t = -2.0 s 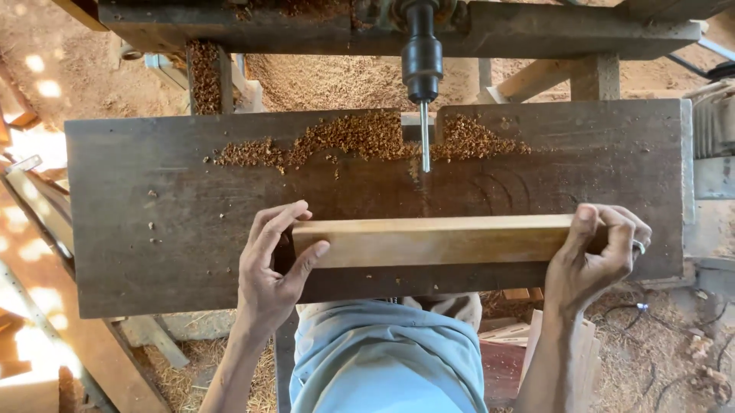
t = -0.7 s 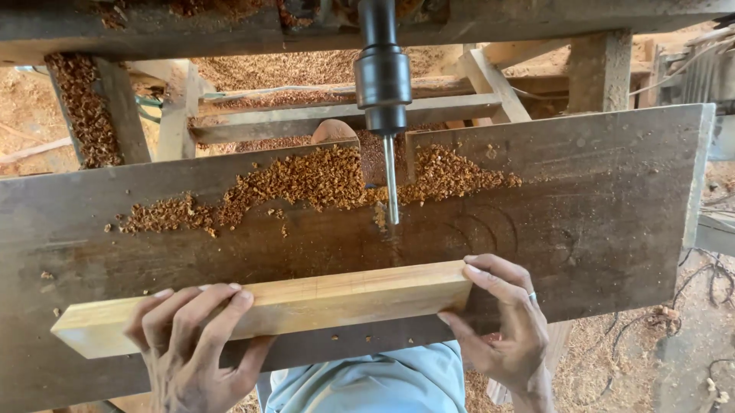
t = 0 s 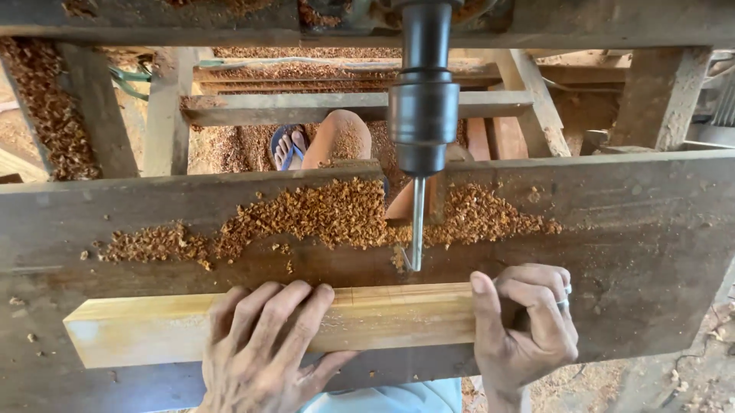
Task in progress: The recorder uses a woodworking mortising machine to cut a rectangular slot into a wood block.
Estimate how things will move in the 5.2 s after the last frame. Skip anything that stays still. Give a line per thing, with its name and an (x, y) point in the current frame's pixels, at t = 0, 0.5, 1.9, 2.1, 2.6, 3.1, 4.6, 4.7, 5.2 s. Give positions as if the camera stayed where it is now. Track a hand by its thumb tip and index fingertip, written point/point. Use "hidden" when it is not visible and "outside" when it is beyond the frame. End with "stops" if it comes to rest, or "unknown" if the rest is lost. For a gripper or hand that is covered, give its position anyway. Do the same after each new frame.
long pale wood block: (293, 322) (294, 313) (293, 304) (294, 302) (294, 298) (297, 291) (296, 299) (297, 298) (296, 310)
left hand: (347, 355)/(324, 289) (351, 340)/(329, 285) (354, 329)/(329, 275) (352, 325)/(331, 273) (356, 321)/(331, 272) (357, 318)/(336, 269) (357, 319)/(329, 267) (357, 320)/(331, 268) (355, 337)/(326, 275)
right hand: (483, 271)/(494, 287) (481, 268)/(491, 299) (482, 259)/(489, 293) (483, 257)/(490, 293) (482, 253)/(493, 292) (483, 249)/(491, 284) (480, 240)/(491, 276) (480, 240)/(491, 276) (485, 263)/(501, 290)

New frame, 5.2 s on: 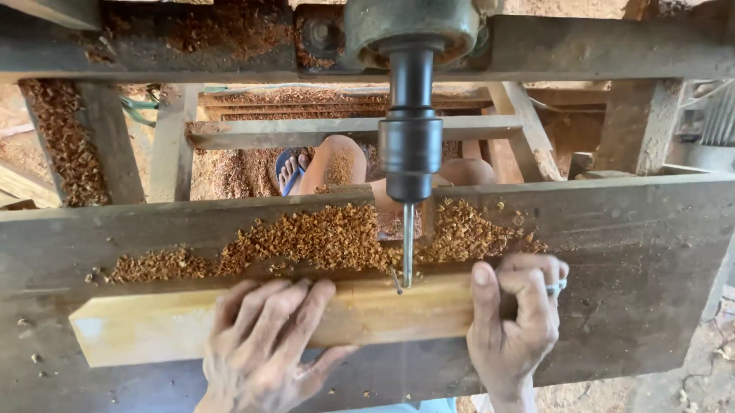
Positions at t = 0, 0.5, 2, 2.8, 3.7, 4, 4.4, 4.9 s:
long pale wood block: (293, 317) (293, 319) (253, 411) (257, 339) (254, 329) stops
left hand: (351, 343)/(321, 282) (350, 341)/(324, 292) outside/(265, 369) (325, 360)/(285, 312) (327, 351)/(290, 301) (327, 348)/(292, 302) (324, 348)/(291, 300) (327, 342)/(291, 297)
right hand: (476, 267)/(492, 294) (486, 273)/(499, 309) (426, 338)/(448, 350) (463, 291)/(474, 328) (464, 292)/(474, 324) (465, 291)/(474, 322) (467, 285)/(474, 316) (470, 282)/(477, 320)

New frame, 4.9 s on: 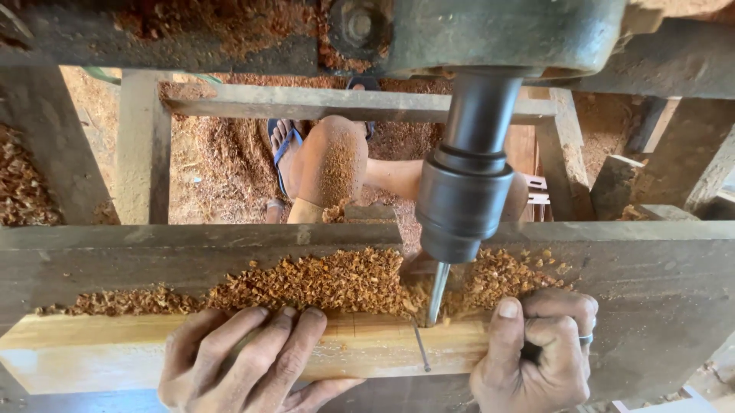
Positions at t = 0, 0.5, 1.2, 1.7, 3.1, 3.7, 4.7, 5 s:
long pale wood block: (264, 349) (264, 356) (275, 342) (271, 338) (250, 321) (245, 373) (249, 336) (248, 331)
left hand: (349, 360)/(309, 313) (346, 383)/(299, 314) (351, 363)/(306, 311) (352, 359)/(305, 307) (343, 344)/(306, 292) (332, 388)/(278, 329) (333, 356)/(286, 304) (329, 347)/(288, 300)
right hand: (509, 298)/(515, 341) (501, 295)/(514, 343) (503, 288)/(513, 333) (500, 283)/(510, 328) (510, 272)/(519, 309) (496, 296)/(510, 340) (515, 279)/(516, 331) (518, 278)/(520, 327)

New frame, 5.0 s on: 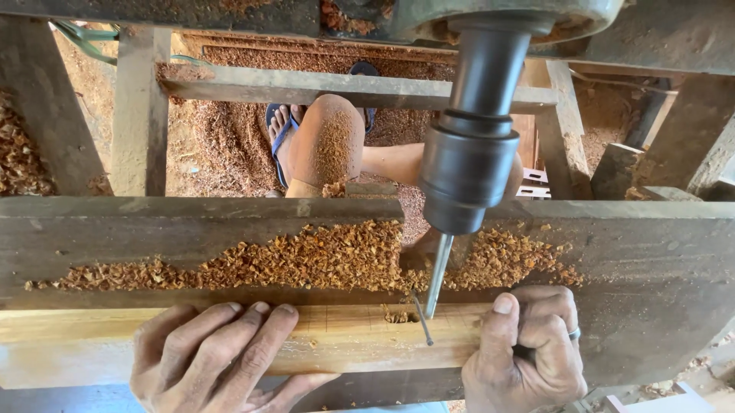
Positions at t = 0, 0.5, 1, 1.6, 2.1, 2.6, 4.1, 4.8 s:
long pale wood block: (243, 343) (251, 333) (252, 327) (236, 348) outside outside (270, 335) (272, 329)
left hand: (321, 358)/(282, 312) (331, 353)/(292, 306) (322, 359)/(293, 305) (328, 366)/(279, 303) outside/(307, 391) outside/(314, 407) (366, 358)/(328, 306) (368, 354)/(330, 301)
right hand: (505, 293)/(506, 341) (514, 290)/(513, 339) (514, 282)/(512, 327) (514, 280)/(512, 333) (547, 353)/(538, 407) (563, 392)/outside (501, 291)/(506, 338) (509, 290)/(514, 331)

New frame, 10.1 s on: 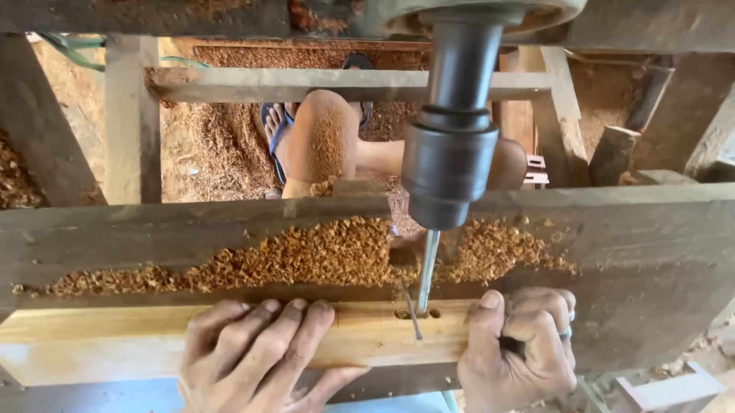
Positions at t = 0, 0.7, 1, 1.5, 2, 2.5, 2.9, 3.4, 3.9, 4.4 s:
left hand: (357, 361)/(316, 309) (355, 360)/(317, 309) (359, 362)/(320, 311) (356, 363)/(318, 309) (357, 353)/(319, 310) (357, 355)/(319, 308) (357, 353)/(317, 305) (355, 351)/(317, 304) stops
right hand: (496, 291)/(499, 339) (497, 288)/(500, 335) (496, 286)/(500, 333) (496, 279)/(499, 327) (494, 289)/(498, 334) (492, 288)/(497, 335) (492, 284)/(495, 332) (490, 282)/(495, 330) (487, 281)/(490, 327) (493, 271)/(498, 317)

